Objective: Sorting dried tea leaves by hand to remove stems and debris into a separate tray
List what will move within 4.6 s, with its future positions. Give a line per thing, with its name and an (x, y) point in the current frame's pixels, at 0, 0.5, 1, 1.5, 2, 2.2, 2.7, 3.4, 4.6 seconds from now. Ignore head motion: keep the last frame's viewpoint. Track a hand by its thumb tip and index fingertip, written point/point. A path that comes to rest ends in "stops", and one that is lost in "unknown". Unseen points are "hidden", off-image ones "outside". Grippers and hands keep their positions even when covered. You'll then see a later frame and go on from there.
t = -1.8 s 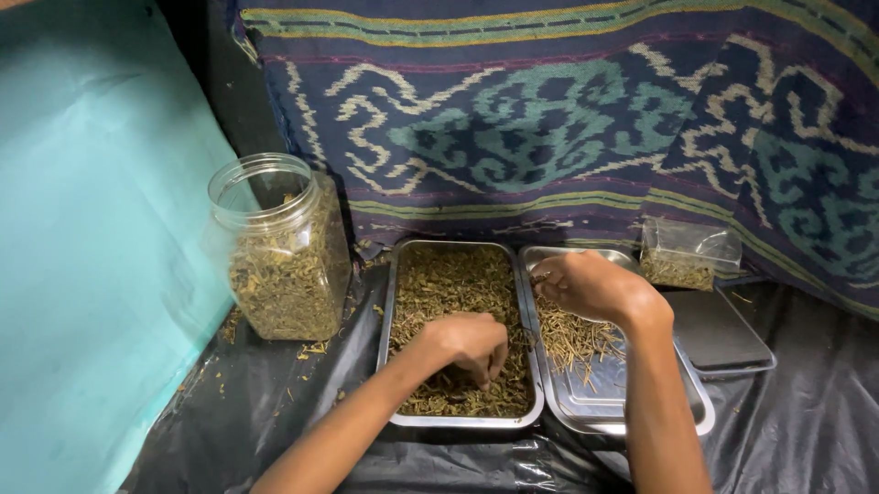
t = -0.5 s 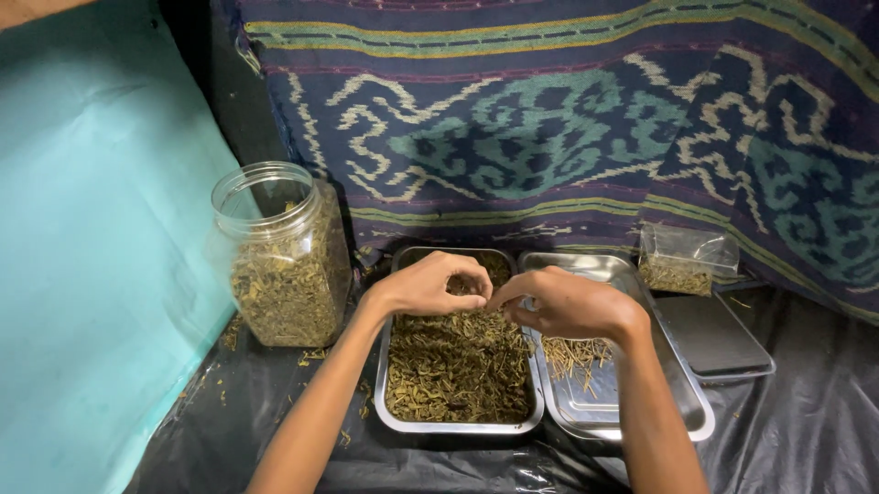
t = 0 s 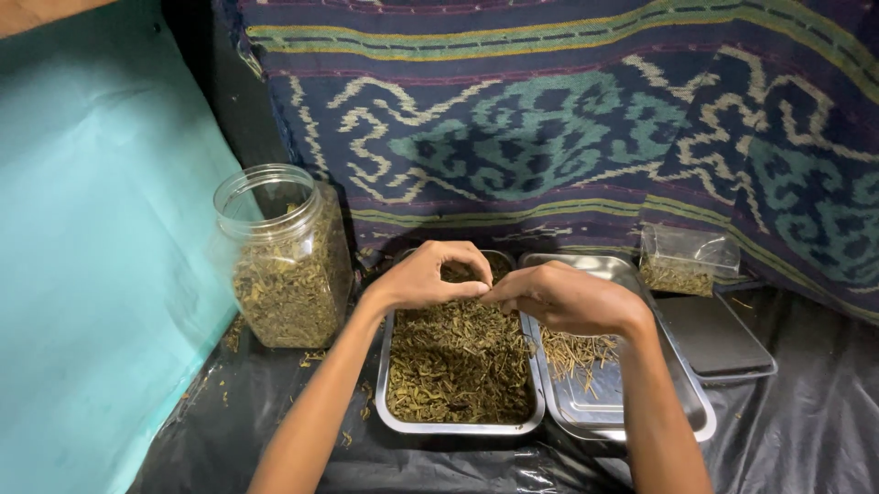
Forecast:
left hand: (484, 291)/(487, 288) (460, 279)/(470, 277) (463, 294)/(463, 289) (449, 281)/(447, 280) (450, 286)/(457, 283) (451, 287)/(454, 282) (464, 281)/(464, 278) (485, 291)/(478, 290) (450, 295)/(448, 289)
right hand: (517, 302)/(490, 313) (572, 290)/(553, 283) (557, 294)/(539, 284) (547, 295)/(532, 285) (541, 299)/(524, 276) (540, 299)/(522, 277) (528, 298)/(512, 287) (504, 300)/(486, 299) (545, 299)/(531, 290)

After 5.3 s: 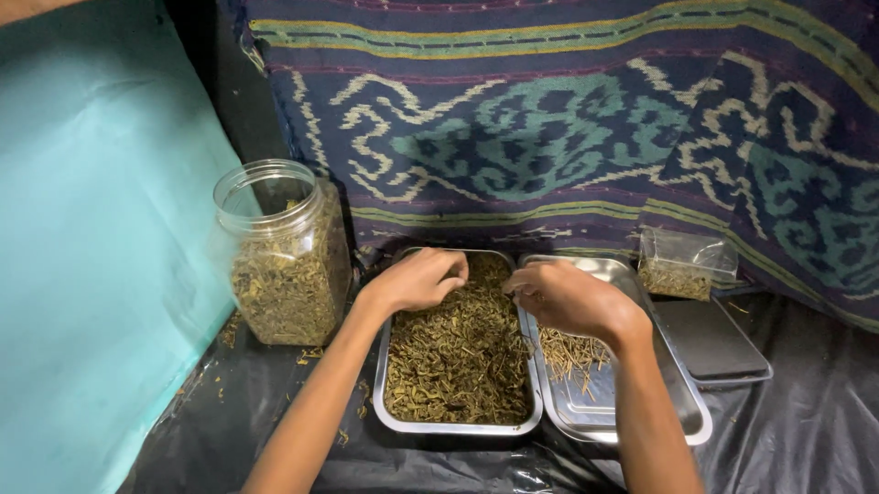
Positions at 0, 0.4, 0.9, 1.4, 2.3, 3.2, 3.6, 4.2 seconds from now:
left hand: (460, 284)/(462, 284) (482, 290)/(488, 285) (440, 291)/(443, 282) (454, 292)/(452, 289) (468, 298)/(471, 294) (477, 315)/(481, 310) (495, 296)/(510, 270) (458, 311)/(464, 306)
right hand: (520, 303)/(502, 292) (500, 304)/(483, 304) (575, 297)/(561, 282) (557, 304)/(543, 295) (575, 298)/(553, 286) (520, 318)/(500, 312) (505, 318)/(490, 316) (574, 297)/(559, 287)

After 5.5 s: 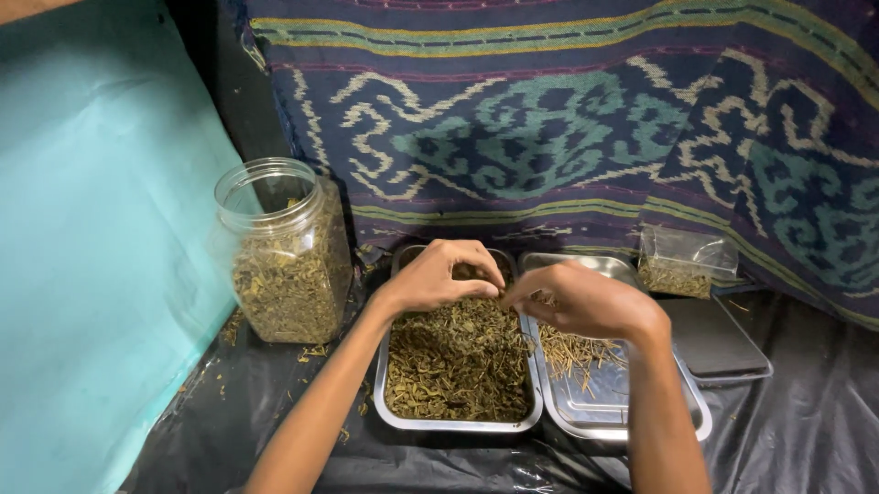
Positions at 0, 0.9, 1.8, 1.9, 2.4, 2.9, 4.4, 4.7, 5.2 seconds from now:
left hand: (496, 295)/(498, 289) (462, 345)/(467, 341) (456, 337)/(464, 325) (455, 335)/(461, 325) (468, 317)/(469, 314) (491, 282)/(499, 280) (483, 283)/(487, 279) (450, 320)/(450, 312) (430, 292)/(439, 277)
right hand: (522, 313)/(502, 311) (560, 298)/(546, 284) (556, 302)/(540, 288) (557, 304)/(542, 290) (541, 306)/(529, 292) (511, 319)/(496, 311) (498, 286)/(488, 278) (489, 266)/(474, 255) (441, 259)/(437, 250)

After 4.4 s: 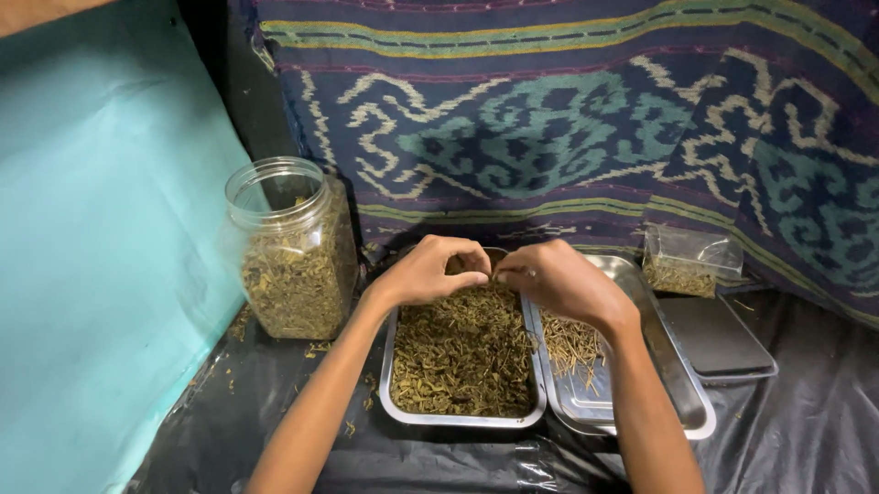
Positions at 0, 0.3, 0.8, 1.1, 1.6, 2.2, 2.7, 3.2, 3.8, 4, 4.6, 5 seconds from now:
left hand: (487, 279)/(491, 274) (454, 316)/(455, 308) (434, 288)/(444, 274) (432, 270)/(433, 267) (279, 193)/(279, 201) (433, 244)/(441, 240) (472, 290)/(473, 278) (446, 278)/(445, 265) (303, 178)/(310, 179) (296, 188)/(303, 176) (285, 192)/(294, 171) (278, 183)/(300, 167)
right hand: (501, 282)/(492, 274) (493, 261)/(478, 251) (446, 255)/(442, 246) (442, 264)/(439, 261) (480, 306)/(468, 294) (491, 314)/(492, 304) (479, 291)/(470, 291) (463, 268)/(449, 272) (447, 314)/(425, 280) (440, 311)/(429, 291) (450, 307)/(445, 308) (481, 290)/(471, 287)

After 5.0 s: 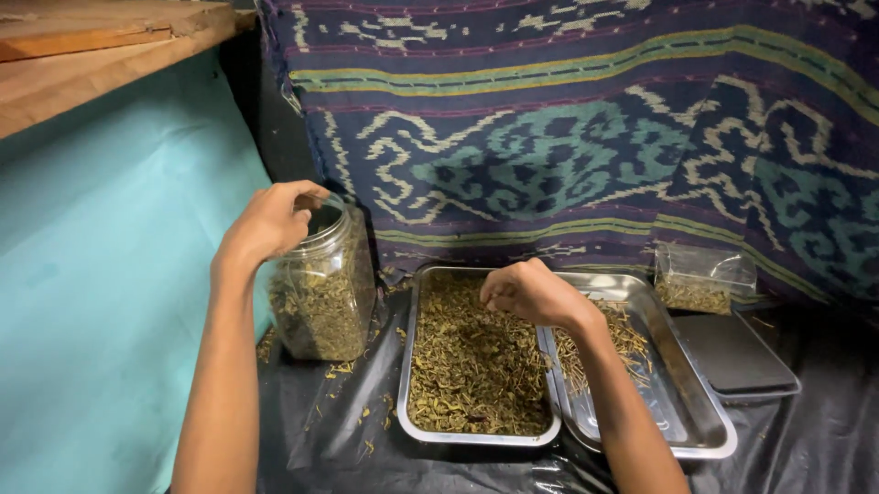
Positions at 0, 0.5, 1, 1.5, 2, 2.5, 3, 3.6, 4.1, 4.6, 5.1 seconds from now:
small handful of dried tea leaves: hidden hidden hidden hidden hidden hidden (462, 329) hidden hidden (464, 311) (464, 328)
left hand: (306, 213)/(325, 198) (446, 274)/(471, 279) (454, 290)/(473, 295) (325, 161)/(323, 210) (335, 201)/(315, 221) (430, 273)/(457, 276) (463, 304)/(462, 315) (443, 286)/(435, 303) (393, 216)/(373, 242) (457, 283)/(473, 279) (447, 290)/(478, 294)
right hand: (493, 308)/(484, 305) (488, 303)/(483, 290) (485, 290)/(479, 295) (491, 334)/(490, 327) (490, 339)/(494, 325) (486, 322)/(480, 320) (468, 322)/(457, 321) (485, 289)/(481, 288) (482, 301)/(476, 300) (499, 291)/(488, 285) (469, 324)/(466, 325)

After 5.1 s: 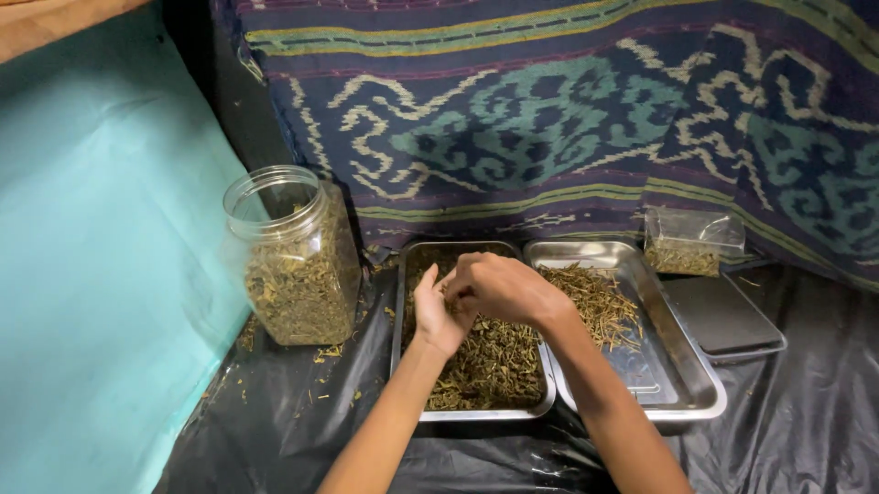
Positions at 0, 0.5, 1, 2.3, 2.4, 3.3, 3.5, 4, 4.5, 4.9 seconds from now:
left hand: (433, 268)/(465, 271) (433, 260)/(475, 254) (425, 264)/(471, 253) (430, 267)/(477, 259) (429, 269)/(474, 264) (427, 268)/(472, 267) (425, 268)/(447, 296) (424, 255)/(459, 276) (423, 263)/(457, 281) (414, 250)/(478, 257)
right hand: (456, 304)/(453, 304) (489, 266)/(476, 264) (482, 296)/(474, 291) (471, 292)/(474, 289) (470, 295)/(473, 292) (467, 292)/(462, 290) (455, 304)/(459, 293) (466, 281)/(467, 280) (471, 285)/(463, 281) (450, 320)/(446, 317)

